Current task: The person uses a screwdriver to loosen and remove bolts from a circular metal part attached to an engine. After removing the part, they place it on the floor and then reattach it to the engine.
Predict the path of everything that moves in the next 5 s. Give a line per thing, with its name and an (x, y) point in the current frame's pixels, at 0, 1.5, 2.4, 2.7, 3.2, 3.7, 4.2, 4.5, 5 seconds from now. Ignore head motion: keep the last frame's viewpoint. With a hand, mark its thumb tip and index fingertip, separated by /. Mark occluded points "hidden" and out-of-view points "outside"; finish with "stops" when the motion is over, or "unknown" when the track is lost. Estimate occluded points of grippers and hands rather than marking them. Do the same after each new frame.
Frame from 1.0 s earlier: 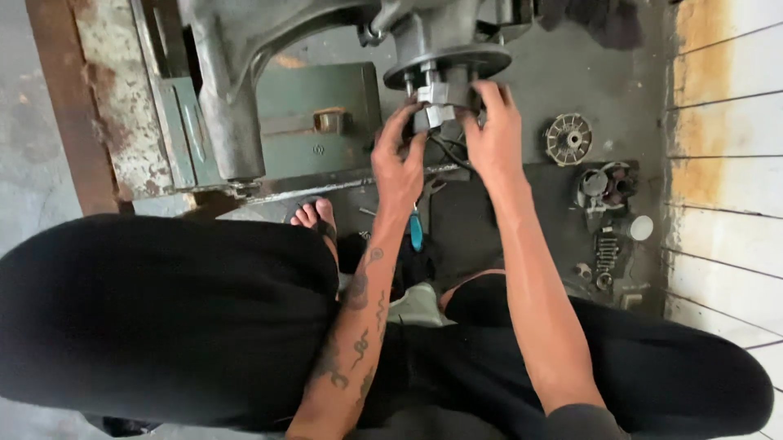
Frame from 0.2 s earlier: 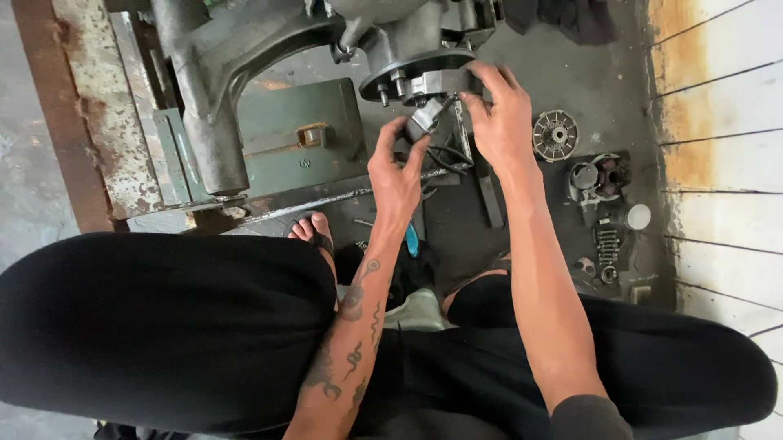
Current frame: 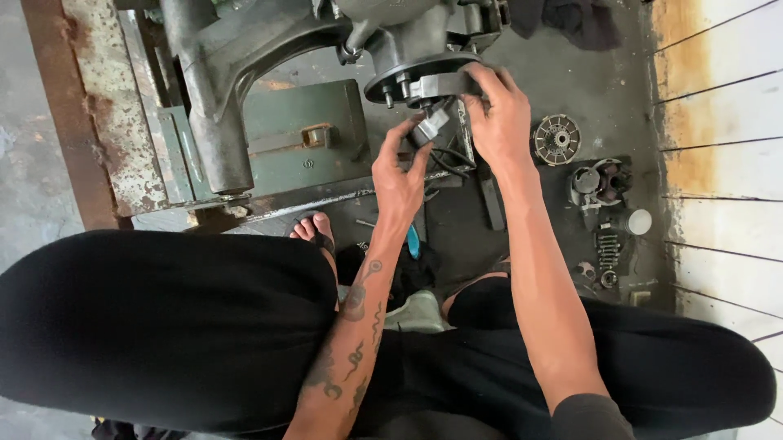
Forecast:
curved metal brake shoe: (445, 84) (432, 98) (438, 102) (438, 96) (438, 96) (437, 93) (438, 85) stops
curved metal brake shoe: (428, 127) (417, 138) (419, 132) (415, 129) (415, 127) (410, 125) (410, 113) (421, 125) (430, 124)
left hand: (429, 144)/(421, 119) (413, 153)/(412, 135) (412, 151)/(397, 109) (408, 149)/(395, 105) (408, 143)/(395, 105) (404, 142)/(396, 103) (405, 129)/(398, 100) (402, 132)/(392, 103) (428, 141)/(423, 111)
right hand: (468, 95)/(464, 70) (463, 99)/(445, 76) (469, 102)/(451, 82) (464, 100)/(447, 73) (425, 101)/(444, 67) (427, 100)/(444, 76) (496, 75)/(494, 64) (468, 97)/(473, 93) (464, 104)/(460, 106)

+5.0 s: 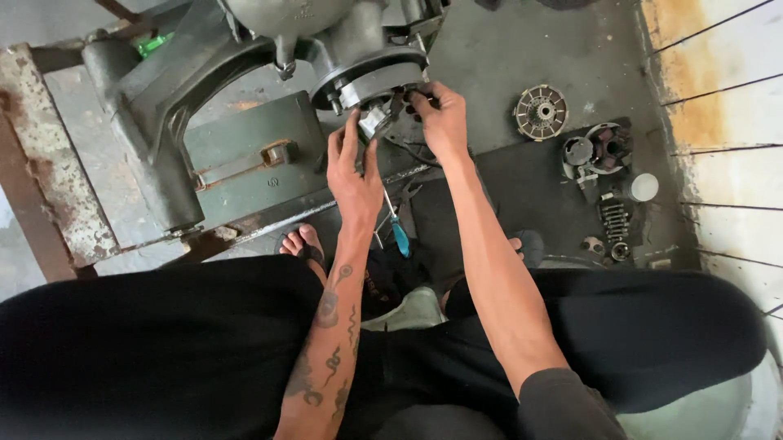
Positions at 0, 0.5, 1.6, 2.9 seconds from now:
curved metal brake shoe: (374, 122) (371, 131) (377, 135) (360, 115)
left hand: (368, 142)/(353, 114) (359, 137)/(332, 117) (371, 132)/(360, 135) (343, 126)/(340, 112)
right hand: (413, 94)/(410, 97) (396, 114)/(414, 108) (400, 103)/(410, 105) (394, 104)/(394, 116)

